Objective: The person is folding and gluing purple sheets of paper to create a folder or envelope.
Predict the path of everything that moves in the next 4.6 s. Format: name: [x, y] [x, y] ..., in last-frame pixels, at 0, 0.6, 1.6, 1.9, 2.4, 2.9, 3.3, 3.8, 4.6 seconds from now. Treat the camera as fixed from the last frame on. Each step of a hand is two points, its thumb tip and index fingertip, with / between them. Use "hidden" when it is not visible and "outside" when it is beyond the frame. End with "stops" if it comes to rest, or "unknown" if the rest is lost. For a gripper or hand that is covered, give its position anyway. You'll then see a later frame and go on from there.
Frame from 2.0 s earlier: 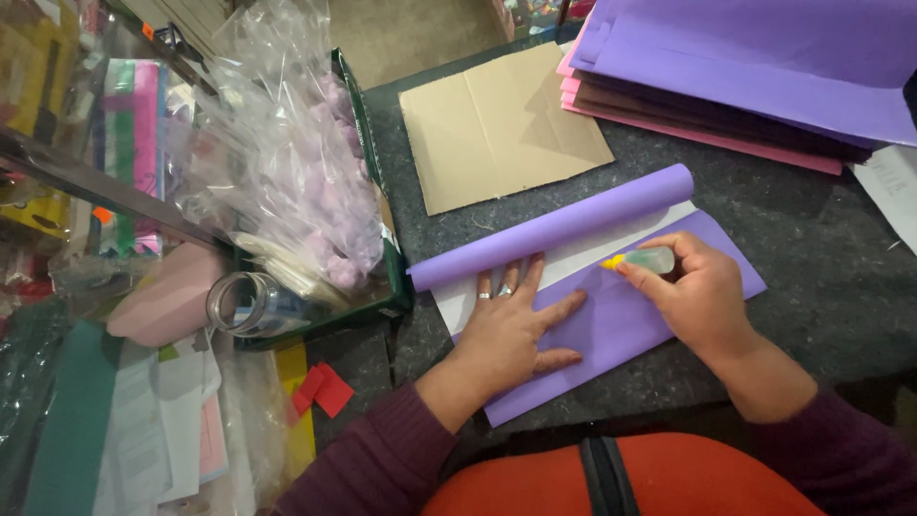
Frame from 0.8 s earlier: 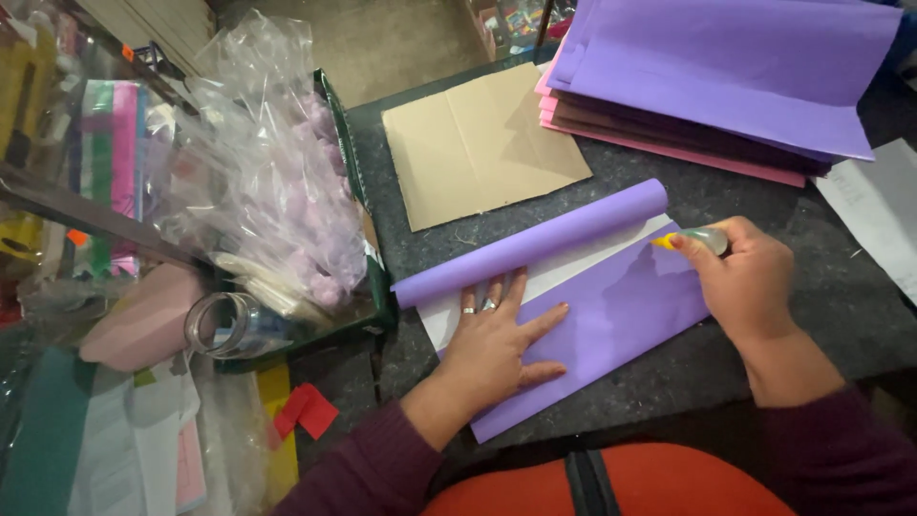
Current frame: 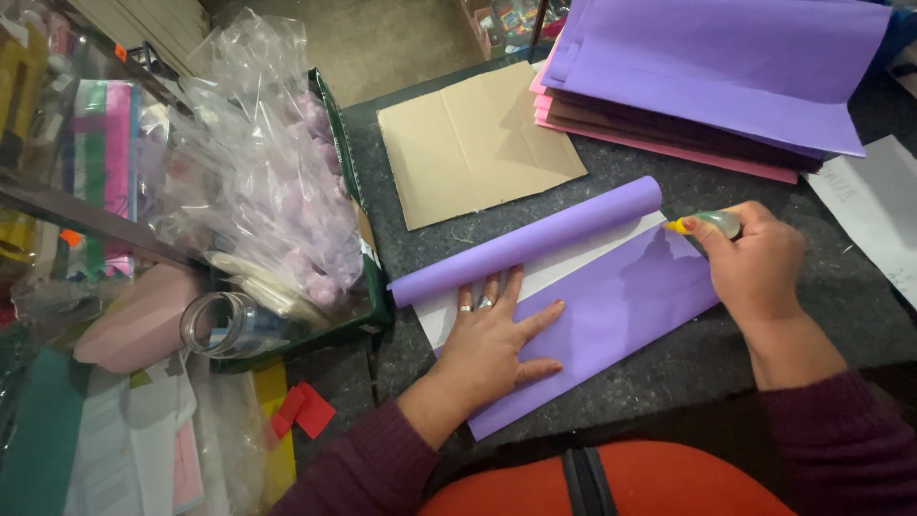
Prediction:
small glue bottle with yellow cap: [708, 225] [672, 244] [580, 303] [570, 306] [540, 323] [535, 316] [545, 316] [667, 252] [644, 246]
purple paper sheet with white back: [566, 298] [564, 298] [560, 301] [556, 300] [554, 294] [556, 287] stops
left hand: [559, 371]/[561, 306] [557, 369]/[559, 306] [555, 376]/[558, 309] [546, 368]/[523, 293] [547, 364]/[477, 265] [546, 357]/[477, 258] stops
right hand: [686, 222]/[710, 229] [647, 243]/[675, 239] [573, 289]/[601, 280] [563, 291]/[589, 281] [534, 304]/[563, 297] [531, 301]/[559, 292] [539, 304]/[566, 298] [645, 248]/[670, 249] [623, 251]/[644, 245]

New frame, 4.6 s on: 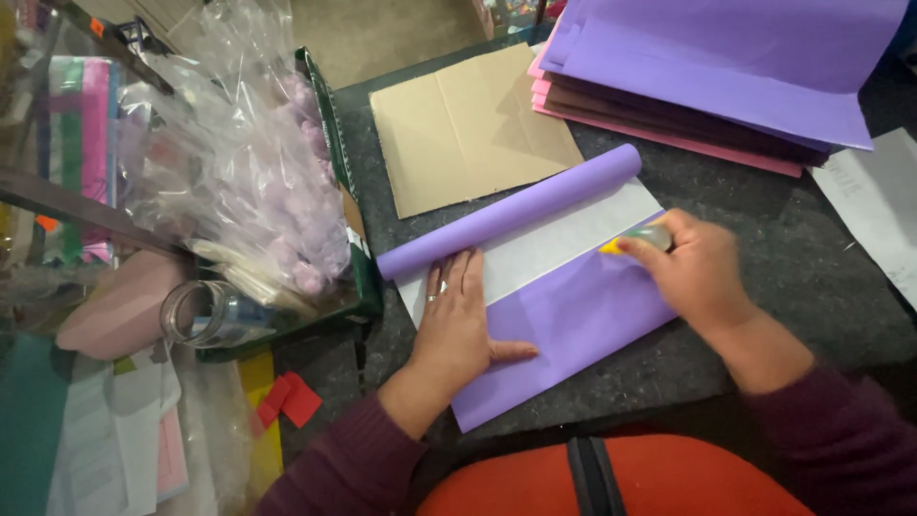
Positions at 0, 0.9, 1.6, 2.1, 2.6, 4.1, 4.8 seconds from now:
small glue bottle with yellow cap: [640, 241] [802, 201] [779, 194] [812, 191] stops
purple paper sheet with white back: [545, 280] [551, 284] [552, 281] [556, 287] [574, 296] [576, 310] [578, 311]
left hand: [535, 355]/[470, 247] [536, 354]/[471, 249] [535, 357]/[476, 257] [535, 369]/[482, 267] [537, 388]/[497, 278] [534, 380]/[468, 271] [436, 299]/[418, 272]
right hand: [621, 243]/[644, 237] [816, 205]/[822, 197] [762, 204]/[802, 183] [676, 212]/[682, 182] [673, 175]/[666, 138] [700, 222]/[693, 196] [695, 224]/[688, 209]

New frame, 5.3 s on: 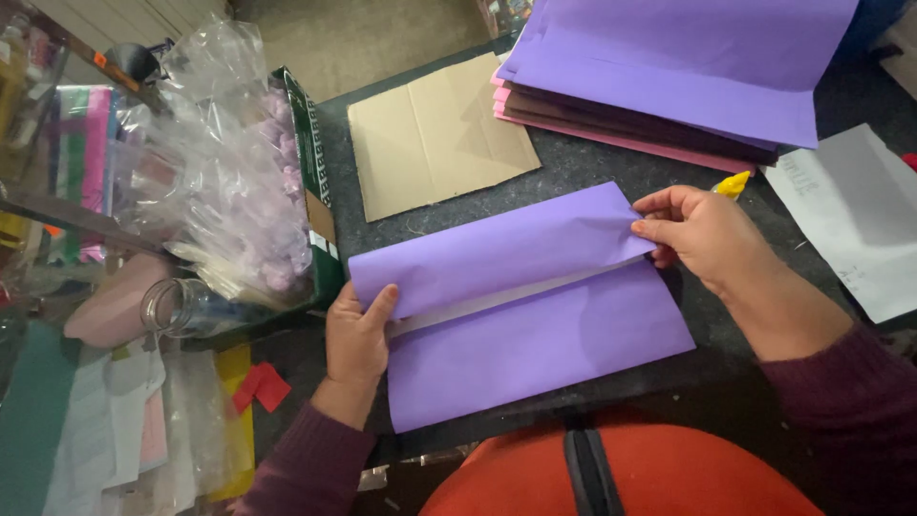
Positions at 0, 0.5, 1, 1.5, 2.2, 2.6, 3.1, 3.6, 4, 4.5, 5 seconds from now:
left hand: [392, 288]/[393, 276] [399, 292]/[384, 267] [401, 293]/[387, 269] [401, 294]/[386, 269] [405, 295]/[391, 277] [401, 314]/[362, 284] [398, 324]/[359, 291] [399, 338]/[360, 298] [400, 339]/[371, 311] [396, 336]/[373, 326] [508, 351]/[533, 309]
right hand: [637, 227]/[636, 213] [635, 243]/[644, 230] [629, 248]/[644, 238] [625, 251]/[637, 243] [626, 265]/[635, 243] [627, 267]/[635, 245] [626, 268]/[633, 245] [629, 267]/[637, 245] stops

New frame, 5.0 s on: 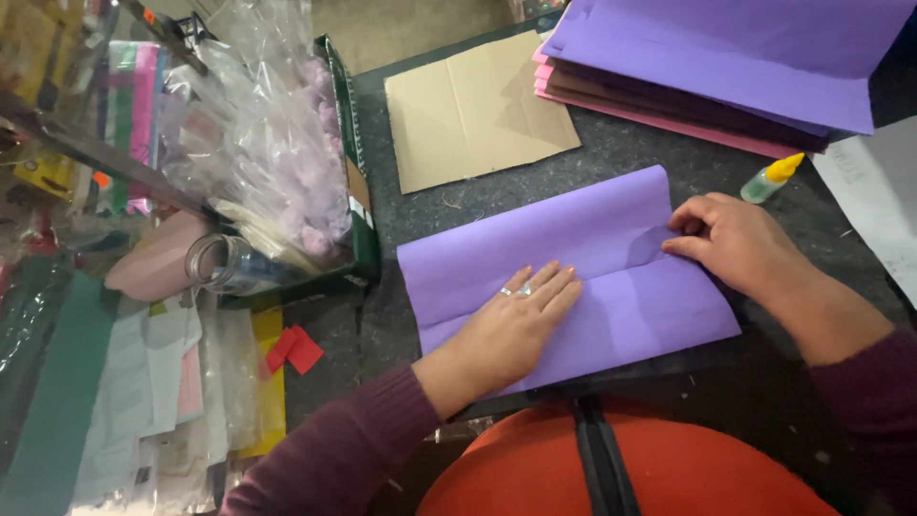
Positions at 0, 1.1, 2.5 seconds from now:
left hand: [542, 326]/[569, 285] [565, 334]/[575, 286] [557, 328]/[565, 284]
right hand: [669, 248]/[677, 226] [617, 325]/[654, 243] [592, 307]/[611, 248]

